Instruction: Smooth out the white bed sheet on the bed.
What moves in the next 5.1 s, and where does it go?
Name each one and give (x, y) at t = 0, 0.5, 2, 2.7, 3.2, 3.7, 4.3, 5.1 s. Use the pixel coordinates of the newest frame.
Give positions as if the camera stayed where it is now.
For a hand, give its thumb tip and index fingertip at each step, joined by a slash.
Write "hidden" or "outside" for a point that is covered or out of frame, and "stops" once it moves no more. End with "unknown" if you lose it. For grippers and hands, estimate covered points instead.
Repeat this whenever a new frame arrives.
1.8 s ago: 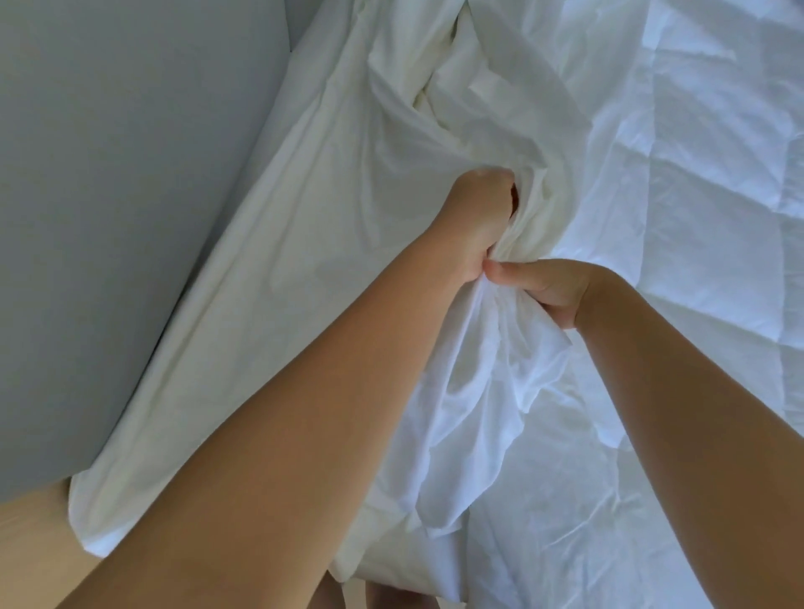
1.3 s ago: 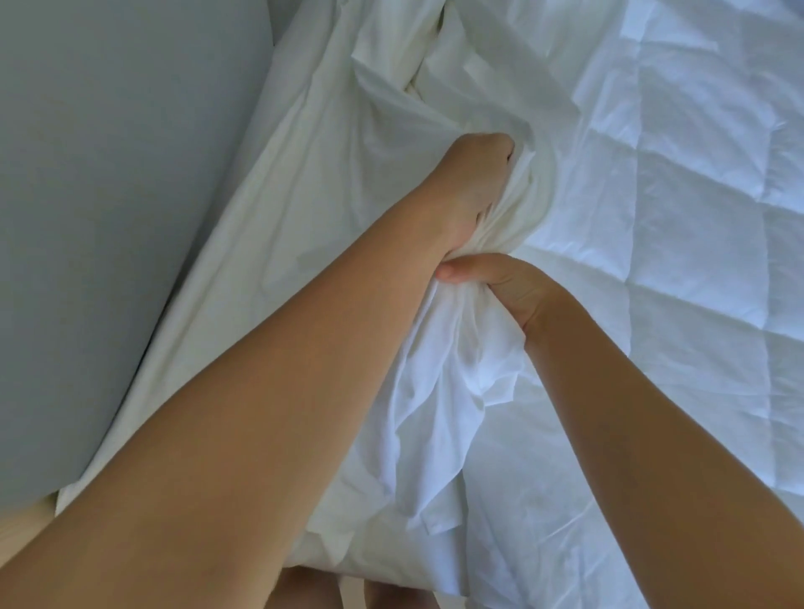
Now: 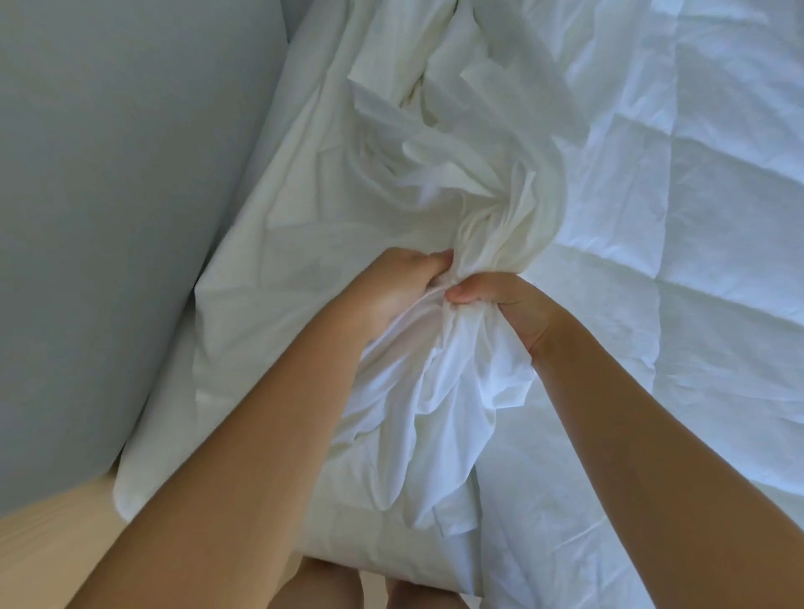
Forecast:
white bed sheet: (440, 220) (408, 198) (373, 185) (380, 196) (444, 203) (411, 218) (442, 205) (398, 207)
left hand: (452, 259)/(445, 292) (526, 173)/(528, 186) (475, 130)/(478, 154) (397, 248)/(408, 261) (426, 185)/(443, 192) (386, 255)/(365, 286) (415, 162)/(432, 189) (396, 244)/(367, 296)
right hand: (444, 300)/(416, 286) (438, 303)/(423, 293) (435, 241)/(401, 242) (414, 250)/(386, 247) (401, 277)/(386, 266) (408, 275)/(380, 262) (399, 288)/(374, 280) (394, 287)/(378, 273)

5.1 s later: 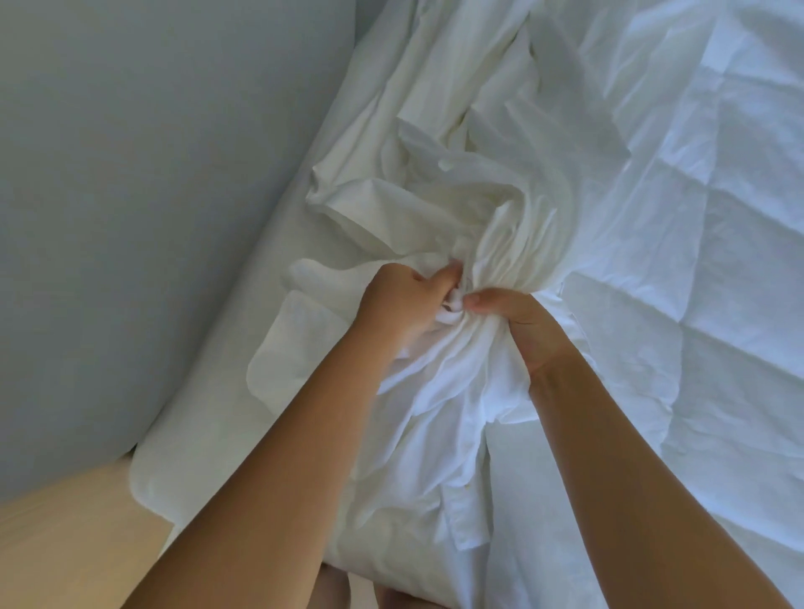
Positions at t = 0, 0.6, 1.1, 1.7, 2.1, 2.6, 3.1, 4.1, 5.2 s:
white bed sheet: (471, 232) (477, 210) (464, 224) (462, 227) (454, 247) (464, 238) (445, 256) (493, 258) (486, 280)
left hand: (458, 265)/(430, 314) (473, 255)/(488, 267) (433, 254)/(414, 243) (469, 278)/(456, 232) (380, 255)/(391, 280) (428, 251)/(422, 266) (361, 242)/(352, 244) (499, 213)/(512, 246) (487, 329)/(470, 353)
right hand: (459, 309)/(441, 292) (472, 305)/(453, 286) (452, 296)/(414, 276) (463, 299)/(428, 279) (472, 312)/(440, 283) (441, 293)/(427, 271) (459, 304)/(439, 284) (475, 294)/(447, 272) (478, 347)/(473, 340)

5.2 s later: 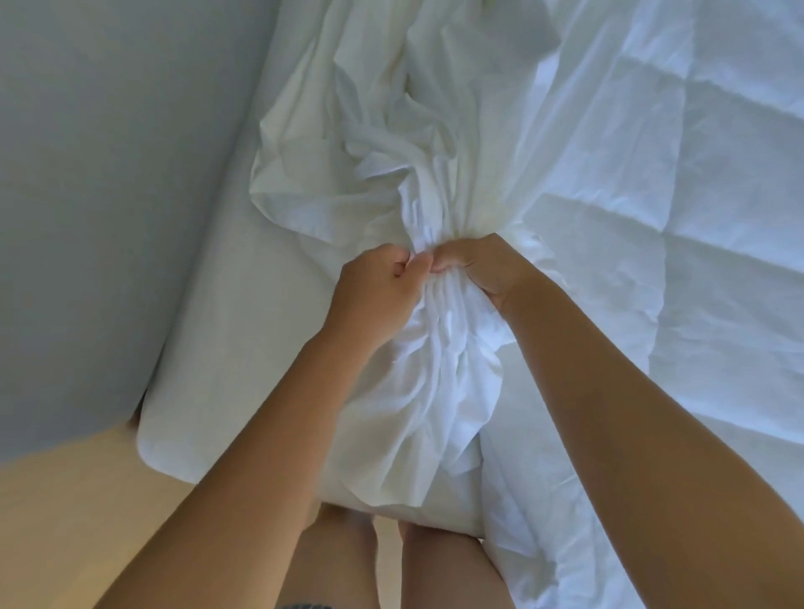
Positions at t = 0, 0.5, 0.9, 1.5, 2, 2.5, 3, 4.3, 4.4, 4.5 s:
white bed sheet: (421, 201) (480, 164) (516, 184) outside (394, 142) (397, 142) (388, 142) (398, 168) stops
white quilted duvet: (678, 245) (678, 245) (678, 245) outside (687, 235) (680, 260) (628, 226) (621, 243) stops
left hand: (428, 250)/(418, 278) (521, 257)/(506, 243) (539, 286)/(535, 276) (498, 82)/(433, 56) (424, 252)/(414, 239) (409, 248)/(414, 226) (404, 231)/(404, 215) (397, 222)/(397, 220) (400, 218)/(399, 225) (402, 213)/(401, 223)
right hand: (426, 272)/(419, 265) (464, 243)/(471, 245) (574, 336)/(600, 329) outside (455, 228)/(486, 170) (498, 295)/(491, 286) (403, 247)/(436, 208) (422, 232)/(413, 220) (425, 238)/(411, 224) (428, 240)/(415, 226)

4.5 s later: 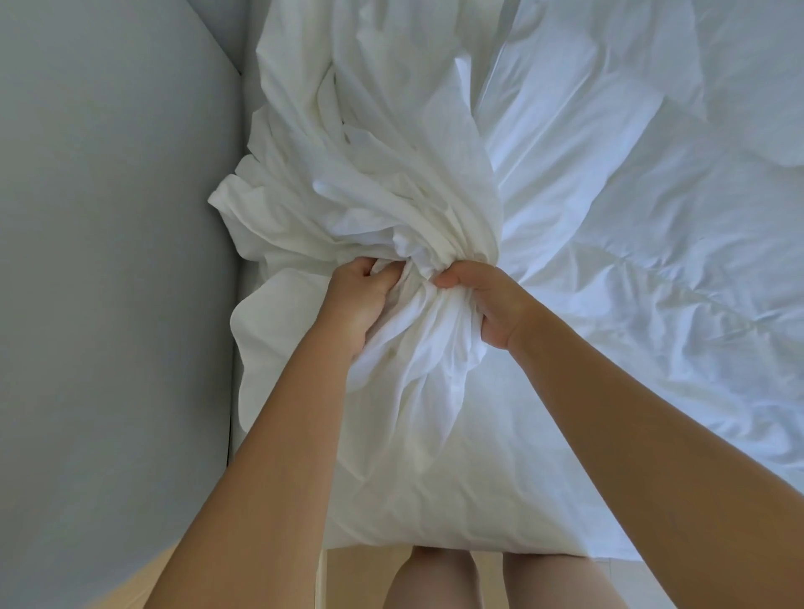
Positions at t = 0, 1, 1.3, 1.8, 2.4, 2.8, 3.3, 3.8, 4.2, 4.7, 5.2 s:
white bed sheet: (383, 220) (414, 236) (473, 258) (509, 309) (511, 310) (465, 322) (470, 288) (476, 252) (483, 260) (498, 269) (533, 260)
white quilted duvet: (653, 213) (697, 209) outside (781, 192) stops
left hand: (402, 257)/(405, 265) (359, 220)/(364, 239) (334, 331)/(331, 371) (451, 423)/(466, 479) (455, 421)/(454, 435) (487, 405)/(461, 425) (442, 337)/(434, 363) (440, 267)/(434, 278) (466, 347)/(431, 343) (514, 360)/(456, 369) (496, 343)/(499, 339)
right hand: (432, 283)/(417, 267) (471, 311)/(462, 284) (606, 282)/(596, 260) (493, 402)/(545, 323) (582, 309)/(587, 310) (464, 273)/(472, 248) (480, 248)/(491, 240) (506, 217)/(515, 200) (483, 305)/(532, 230) (561, 301)/(563, 291) (589, 292)/(641, 279)

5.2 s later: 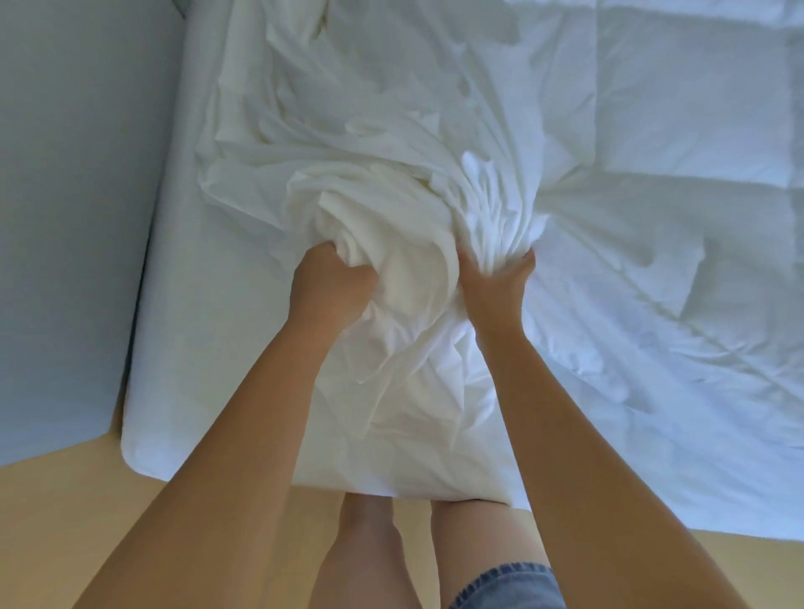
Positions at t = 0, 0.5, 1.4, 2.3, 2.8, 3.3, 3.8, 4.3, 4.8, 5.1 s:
white bed sheet: (402, 207) (387, 183) (275, 309) (310, 245) (338, 105) (418, 128) (360, 110) (360, 143) (378, 132) (406, 131)
white quilted duvet: (678, 213) (678, 213) (514, 238) (794, 126) stops
left hand: (361, 276)/(364, 272) (374, 229)/(368, 234) (73, 346)/(34, 392) (364, 240)/(348, 280) (410, 178)/(398, 181) (416, 155)/(385, 166) (408, 125)/(408, 176) (445, 133)/(443, 163) (477, 86)/(477, 118) (454, 171)/(446, 194)
right hand: (447, 241)/(506, 244) (384, 260)/(403, 208) (271, 413)/(292, 362) (478, 276)/(420, 273) (403, 172)/(409, 178) (504, 179)/(511, 171) (406, 128)/(379, 163) (463, 133)/(426, 148) (481, 156)/(472, 154) (516, 161)/(488, 164)

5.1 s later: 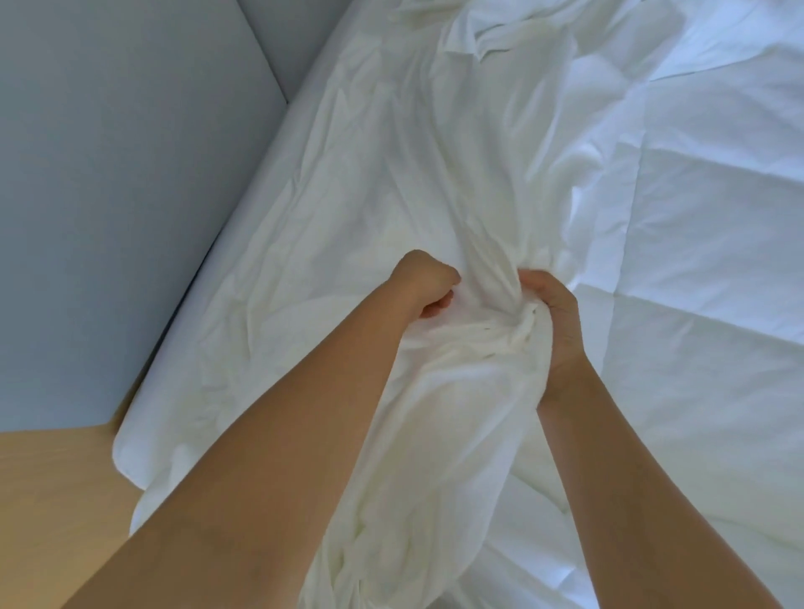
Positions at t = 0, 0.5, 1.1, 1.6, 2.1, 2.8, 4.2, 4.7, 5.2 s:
white bed sheet: (415, 232) (440, 224) (435, 222) (489, 274) (474, 251) (464, 254) (366, 264) (349, 367) (358, 425)
left hand: (460, 271)/(447, 290) (570, 211)/(574, 223) (505, 235)/(513, 238) (516, 212)/(454, 239) (618, 268)/(592, 281) (540, 256)/(541, 253) (252, 261)/(236, 285) (292, 429)/(281, 402) (367, 504)/(353, 463)
right hand: (504, 280)/(473, 278) (507, 271)/(495, 269) (578, 265)/(525, 255) (602, 311)/(598, 320) (580, 303)/(528, 288) (573, 287)/(533, 280) (267, 327)/(302, 284) (285, 482)/(330, 428) (435, 444)/(424, 487)

